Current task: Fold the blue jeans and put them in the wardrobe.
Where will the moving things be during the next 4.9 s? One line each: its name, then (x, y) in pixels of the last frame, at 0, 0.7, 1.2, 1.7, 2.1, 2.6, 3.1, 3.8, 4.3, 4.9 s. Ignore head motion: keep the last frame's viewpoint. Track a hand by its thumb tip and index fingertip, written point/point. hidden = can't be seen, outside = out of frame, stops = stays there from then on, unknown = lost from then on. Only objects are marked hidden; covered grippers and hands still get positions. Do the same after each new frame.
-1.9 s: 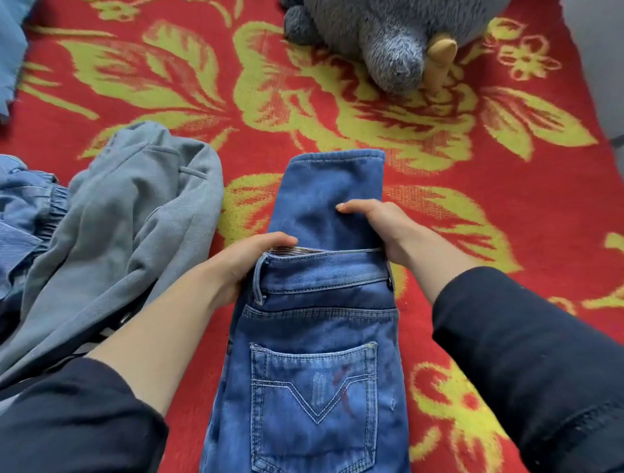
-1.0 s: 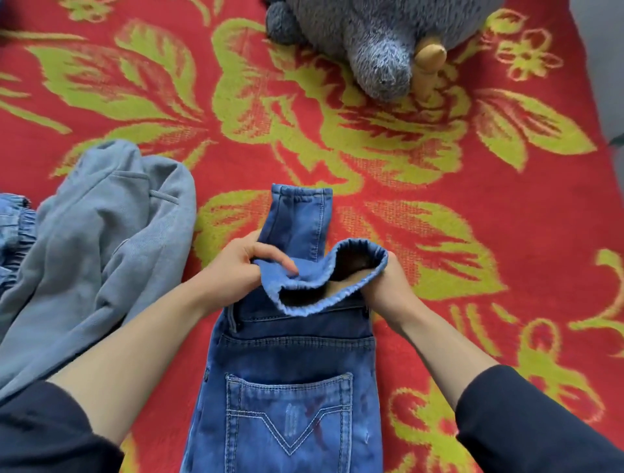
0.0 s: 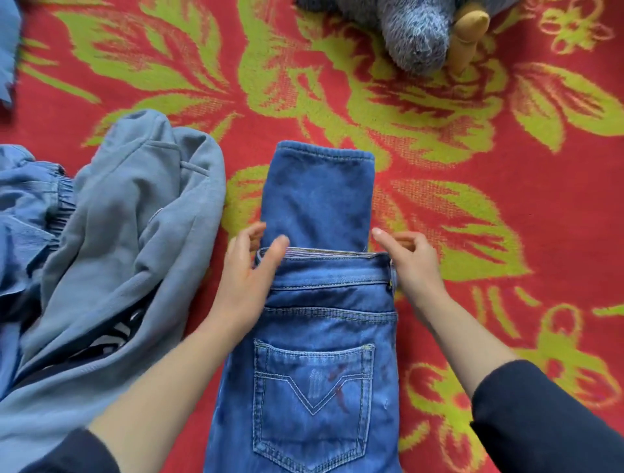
dark blue jeans: (312, 327) (309, 310) (307, 323) (307, 326) (306, 334) outside (322, 451) (328, 409) (330, 465) outside
left hand: (288, 244)/(271, 227) (273, 157)/(238, 122) (280, 421)/(270, 365) outside/(256, 442) outside/(259, 438) outside (264, 368)/(275, 350) (320, 325)/(305, 279) (294, 399)/(301, 357) outside
right hand: (370, 230)/(386, 236) (358, 167)/(375, 151) (337, 390)/(347, 338) outside/(337, 446) outside/(322, 438) outside (374, 363)/(385, 360) (335, 341)/(342, 273) (336, 404)/(348, 352) outside

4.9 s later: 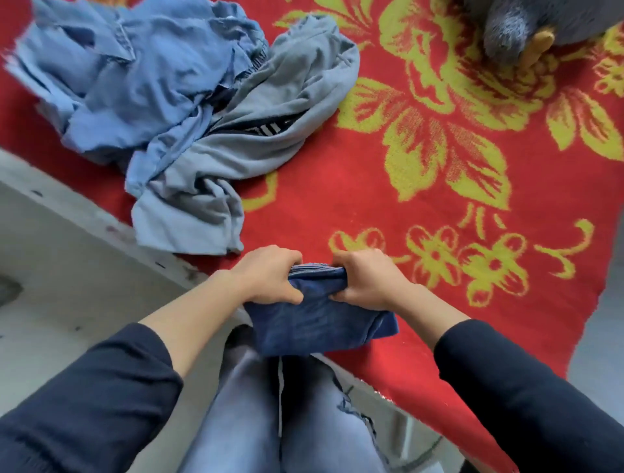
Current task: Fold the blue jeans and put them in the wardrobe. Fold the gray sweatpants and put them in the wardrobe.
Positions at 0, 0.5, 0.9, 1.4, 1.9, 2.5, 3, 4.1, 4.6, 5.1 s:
dark blue jeans: (320, 317) outside outside outside outside outside outside outside outside hidden
left hand: (298, 293)/(295, 275) outside outside outside outside outside outside outside outside outside
right hand: (331, 291)/(338, 273) (63, 356)/(46, 322) outside outside outside outside outside outside outside outside

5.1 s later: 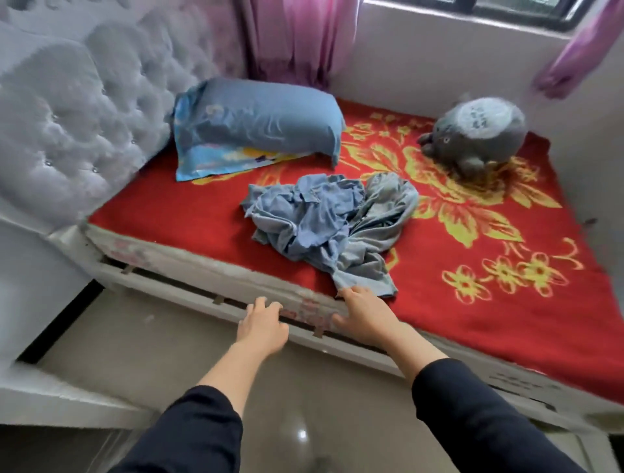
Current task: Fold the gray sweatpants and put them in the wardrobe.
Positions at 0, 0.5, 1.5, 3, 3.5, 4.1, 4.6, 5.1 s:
gray sweatpants: (375, 234) (375, 234) (383, 218) (415, 232) (419, 238) (433, 207) (494, 160) (541, 58)
left hand: (281, 320)/(280, 304) (355, 230)/(352, 226) (381, 205)/(382, 197) (376, 218)/(377, 211) (366, 206)/(373, 201) (397, 157)/(398, 158) (452, 69)/(450, 80) outside
right hand: (332, 314)/(340, 295) (395, 232)/(400, 231) (404, 198)/(406, 197) (405, 230)/(400, 227) (390, 235)/(403, 227) (488, 175)/(485, 164) outside/(609, 126) outside

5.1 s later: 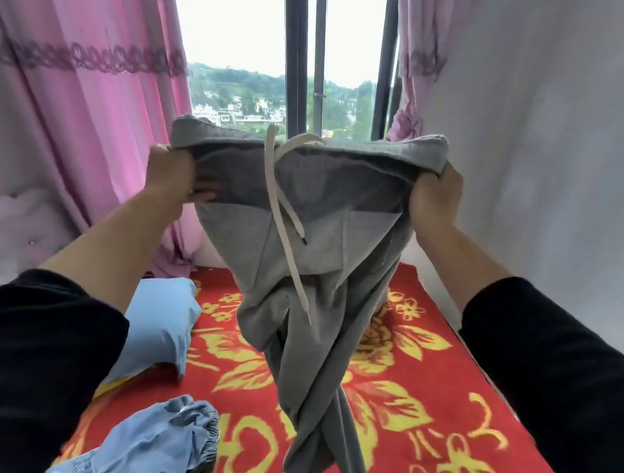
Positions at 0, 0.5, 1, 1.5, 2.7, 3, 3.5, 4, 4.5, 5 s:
gray sweatpants: (312, 283) (321, 267) (323, 267) (320, 454) outside outside outside outside outside outside
left hand: (184, 154)/(190, 152) (250, 172)/(260, 182) (246, 228)/(255, 220) outside outside outside outside outside outside outside
right hand: (428, 177)/(422, 156) (382, 163)/(383, 167) (402, 218)/(397, 209) (410, 471)/(401, 472) outside outside (348, 467)/(353, 463) outside outside outside

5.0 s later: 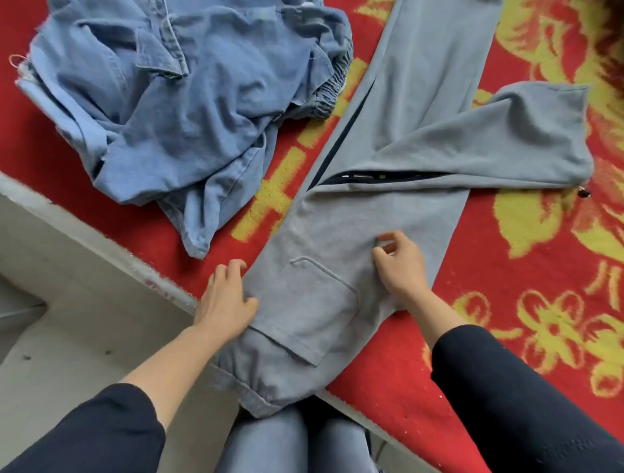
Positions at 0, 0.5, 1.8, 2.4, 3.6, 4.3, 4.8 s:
gray sweatpants: (375, 215) (389, 196) (373, 181) (354, 231) (364, 315) (387, 219) (384, 199)
left hand: (252, 298)/(243, 271) (345, 201)/(347, 168) (308, 212)/(301, 203) (260, 295)/(256, 298) (305, 337)/(315, 352) (376, 95)/(383, 98) (385, 125)/(371, 94)
right hand: (376, 250)/(375, 240) (489, 167)/(495, 176) (366, 222)/(378, 186) (324, 326)/(366, 335) (424, 392)/(434, 418) (485, 161)/(462, 161) (434, 154)/(447, 137)

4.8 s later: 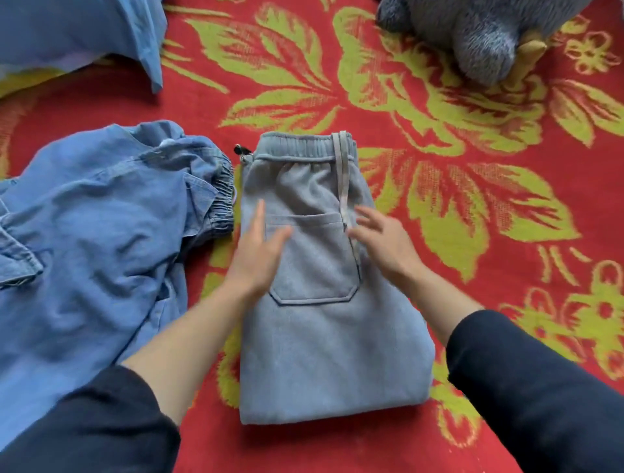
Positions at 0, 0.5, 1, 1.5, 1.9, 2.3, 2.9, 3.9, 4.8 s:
gray sweatpants: (322, 288) (320, 282) (325, 278) outside (380, 454) (356, 409) (350, 420) hidden hidden
left hand: (287, 222)/(262, 195) (302, 432)/(294, 356) (277, 396)/(294, 348) outside (294, 466)/(306, 438) (292, 357)/(292, 336) (317, 369)/(306, 316) unknown
right hand: (346, 228)/(352, 204) (363, 432)/(356, 341) (387, 372)/(359, 345) outside (437, 406)/(441, 397) (401, 334)/(392, 316) (375, 359)/(350, 309) unknown

